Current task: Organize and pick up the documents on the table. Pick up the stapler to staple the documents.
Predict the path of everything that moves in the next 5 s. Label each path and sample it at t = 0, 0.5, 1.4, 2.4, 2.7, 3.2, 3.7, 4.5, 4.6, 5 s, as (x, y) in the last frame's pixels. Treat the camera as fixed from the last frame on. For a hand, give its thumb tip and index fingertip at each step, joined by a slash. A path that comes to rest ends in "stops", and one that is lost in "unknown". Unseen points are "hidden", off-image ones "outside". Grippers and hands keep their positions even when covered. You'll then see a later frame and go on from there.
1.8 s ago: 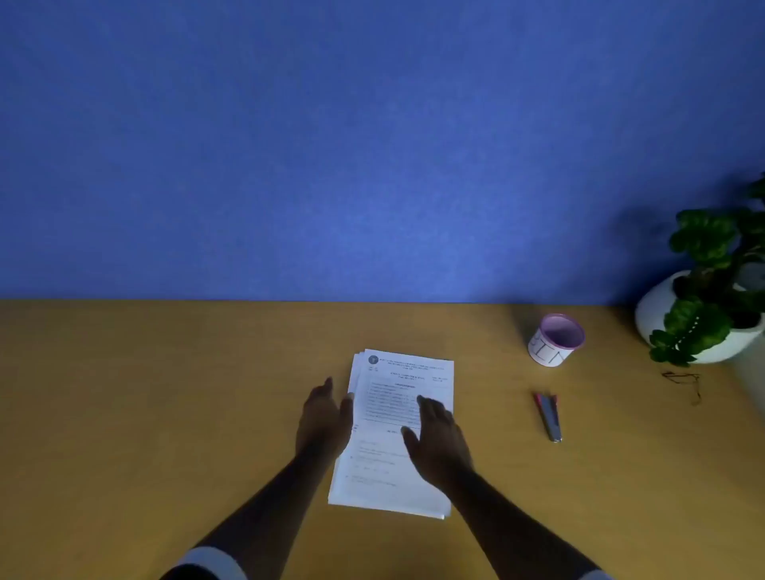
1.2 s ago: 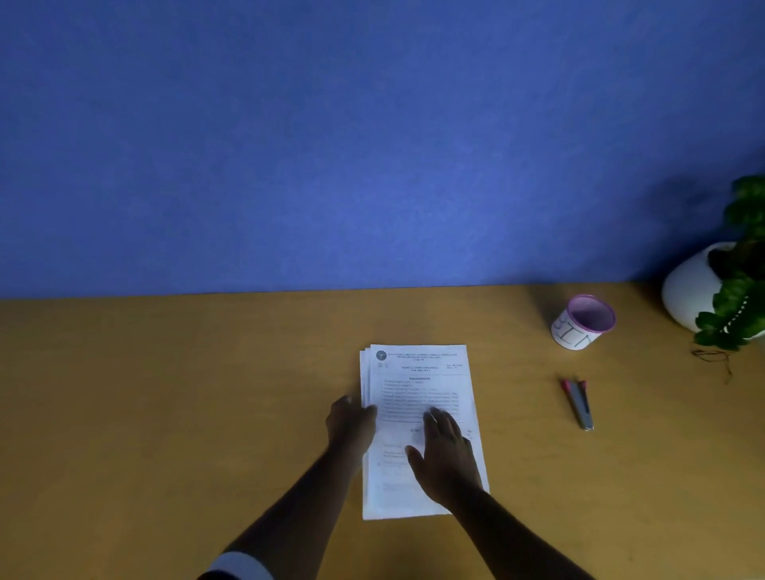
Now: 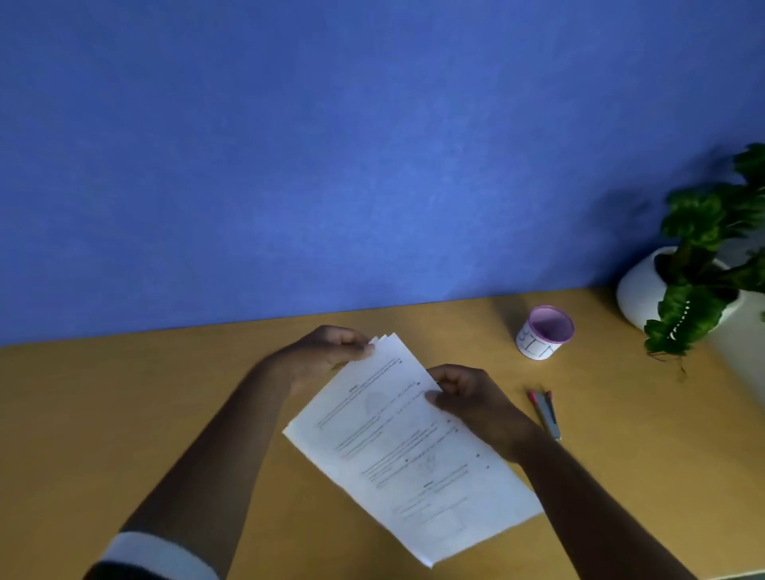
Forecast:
stack of printed white papers: (409, 452) (422, 445) (434, 449) (387, 465) (384, 464) (394, 455) (397, 444) (392, 454) (391, 455) (390, 460)
small blue and pink stapler: (545, 413) (529, 401) (493, 373) (417, 402) (423, 397) (424, 394) (428, 386) stops
left hand: (375, 348)/(377, 353) (405, 371)/(409, 371) (408, 383)/(410, 390) (379, 380)/(378, 404) (380, 377)/(382, 402) (388, 384)/(392, 406) (391, 378)/(395, 394) (391, 370)/(392, 394) stops
right hand: (430, 393)/(420, 386) (496, 385)/(505, 382) (490, 364)/(498, 357) (413, 411)/(413, 397) (408, 398)/(410, 394) (412, 400)/(412, 381) (416, 390)/(415, 371) (414, 389)/(413, 369) (413, 389)/(412, 369) (408, 389)/(406, 365)

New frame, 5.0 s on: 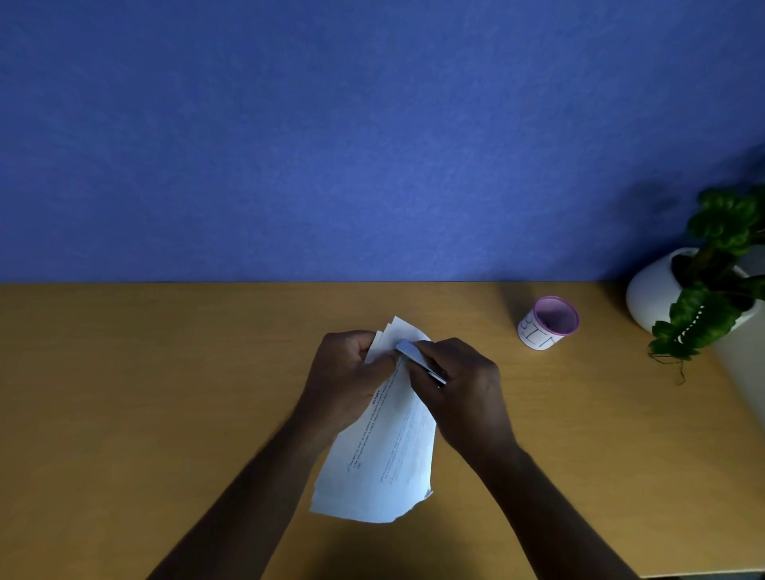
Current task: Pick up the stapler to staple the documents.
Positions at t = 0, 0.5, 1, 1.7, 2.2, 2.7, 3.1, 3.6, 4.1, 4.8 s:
stack of printed white papers: (381, 433) (383, 422) (378, 428) (389, 432) (402, 409) (406, 398) (409, 391) (401, 355) (402, 317) (400, 330)
small blue and pink stapler: (422, 361) (422, 360) (422, 361) (424, 355) (429, 351) (420, 348) (429, 338) (416, 349) (416, 351) (426, 343)
left hand: (396, 345)/(390, 368) (387, 344)/(396, 350) (394, 345)/(388, 367) (400, 345)/(381, 372) (387, 336)/(403, 349) (387, 335)/(403, 339) (386, 341)/(406, 339) (381, 334)/(402, 338) (381, 339)/(402, 343) (375, 338)/(398, 339)
right hand: (406, 365)/(406, 341) (415, 361)/(410, 340) (415, 362)/(410, 338) (411, 349)/(408, 338) (418, 355)/(409, 355) (414, 341)/(408, 363) (421, 333)/(418, 352) (410, 346)/(409, 371) (408, 345)/(403, 362) (423, 341)/(413, 344)

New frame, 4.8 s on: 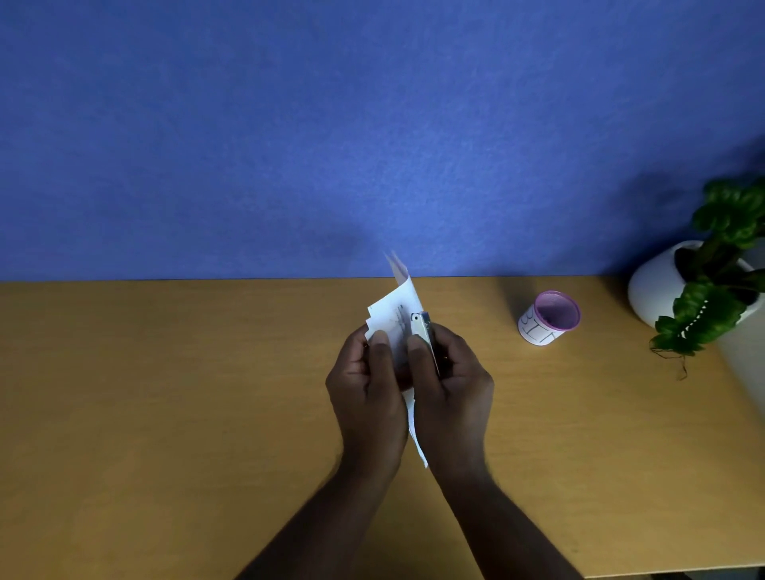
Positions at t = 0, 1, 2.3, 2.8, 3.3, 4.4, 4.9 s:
stack of printed white papers: (398, 329) (404, 307) (407, 341) (411, 404) (401, 399) (404, 418) (400, 409)
small blue and pink stapler: (424, 342) (415, 352) (423, 357) (447, 333) (451, 336) (470, 319) (452, 347)
left hand: (372, 337)/(395, 337) (378, 323)/(401, 338) (399, 329)/(412, 332) (407, 326)/(414, 327) (408, 330)/(419, 341) (410, 342)/(413, 349) (408, 334)/(415, 345)
right hand: (421, 340)/(411, 343) (401, 343)/(407, 348) (423, 349)/(413, 340) (437, 335)/(432, 312) (443, 341)/(434, 316) (469, 319)/(456, 314) (444, 355)/(433, 341)

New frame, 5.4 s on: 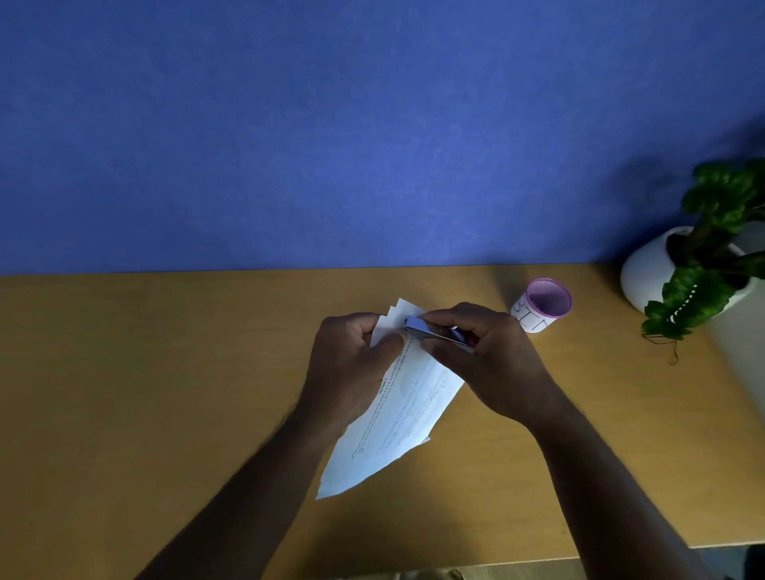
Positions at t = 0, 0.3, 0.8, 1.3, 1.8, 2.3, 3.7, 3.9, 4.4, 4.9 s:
stack of printed white papers: (392, 398) (383, 406) (386, 390) (418, 360) (417, 345) (392, 351) (412, 336) (419, 324) (427, 303) (399, 293)
small blue and pink stapler: (439, 331) (438, 336) (464, 318) (453, 326) (411, 330) (411, 315) (403, 328) (396, 332) (403, 340) (393, 339)
left hand: (402, 325)/(394, 350) (400, 326)/(397, 348) (396, 329)/(405, 339) (400, 299)/(403, 285) (384, 308)/(386, 299) (357, 302)/(375, 298) (371, 310)/(390, 311) (370, 295)/(380, 317) (370, 303)/(387, 318) (361, 300)/(383, 305)
right hand: (429, 341)/(415, 323) (433, 334)/(419, 321) (445, 328)/(452, 318) (423, 346)/(450, 354) (380, 326)/(401, 349) (402, 325)/(403, 319) (394, 331)/(398, 345) (388, 337)/(392, 345) (394, 337)/(401, 361) (380, 338)/(391, 362)

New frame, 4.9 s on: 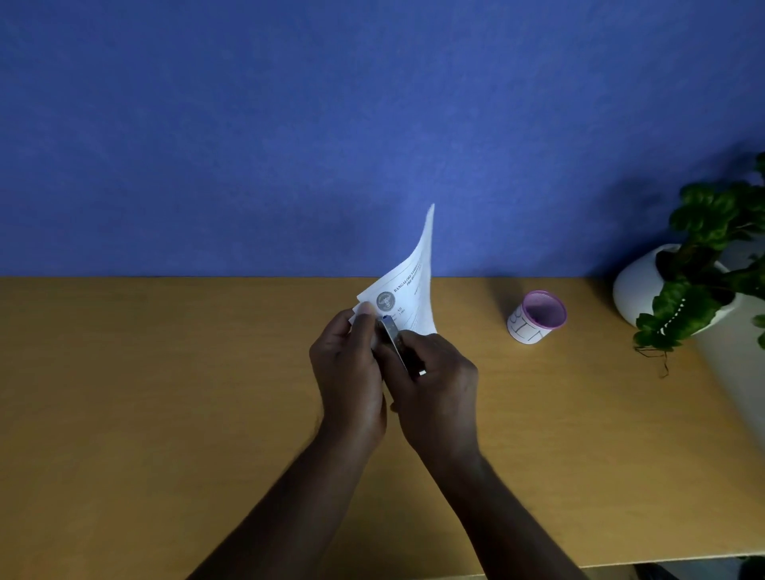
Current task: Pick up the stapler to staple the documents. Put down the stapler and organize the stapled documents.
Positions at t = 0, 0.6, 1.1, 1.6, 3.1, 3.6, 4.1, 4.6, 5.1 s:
stack of printed white papers: (405, 299) (404, 290) (413, 301) (421, 348) (400, 399) stops
small blue and pink stapler: (399, 343) (397, 343) (403, 340) (400, 345) (507, 393) stops
left hand: (368, 305)/(389, 310) (367, 308)/(387, 310) (361, 320)/(379, 314) (362, 313)/(367, 317) (356, 332)/(358, 332) (349, 329)/(340, 312) (353, 412)/(340, 344) stops
right hand: (386, 342)/(396, 365) (388, 340)/(395, 357) (399, 348)/(401, 368) (398, 342)/(396, 352) (438, 389)/(452, 372) (379, 412)/(394, 382) (374, 406)/(392, 380) (351, 356)/(349, 360) (363, 361)/(357, 362)

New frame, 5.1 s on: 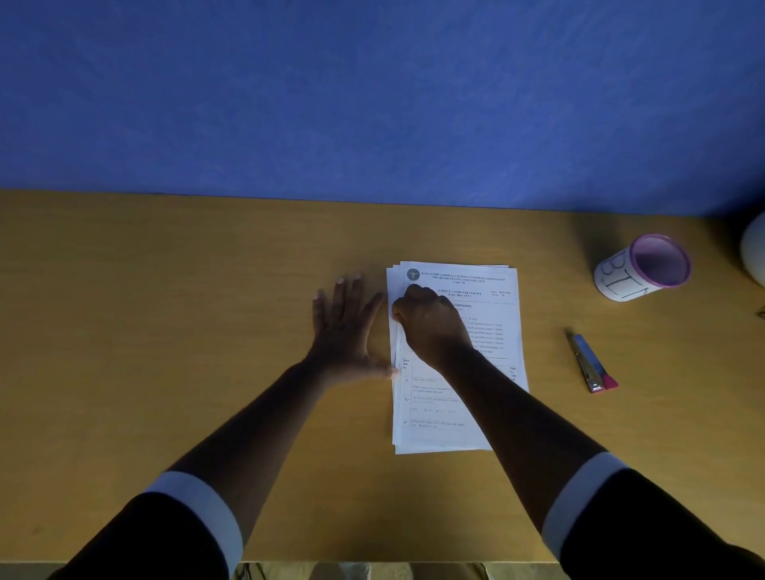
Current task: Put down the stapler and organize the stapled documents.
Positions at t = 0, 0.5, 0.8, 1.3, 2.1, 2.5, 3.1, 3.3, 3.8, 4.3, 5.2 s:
stack of printed white papers: (458, 356) (458, 356) (458, 356) (458, 356) (458, 356) (458, 356) (458, 356) (458, 356) (458, 356) (457, 357) (480, 264)
left hand: (396, 373)/(379, 288) (394, 373)/(379, 289) (396, 373)/(378, 290) (397, 372)/(394, 298) (403, 376)/(386, 301) (399, 374)/(391, 298) (395, 370)/(393, 293) (404, 362)/(395, 292) (411, 293)/(373, 287) (415, 308)/(408, 305) (404, 258)/(427, 231)
right hand: (413, 313)/(404, 313) (417, 306)/(409, 307) (430, 328)/(432, 331) (498, 316)/(488, 315) (684, 246)/(685, 247) (692, 247)/(674, 248) (451, 365)/(481, 307) (442, 390)/(462, 320) (440, 389)/(460, 320) (440, 389)/(460, 321) (545, 276)/(545, 264)

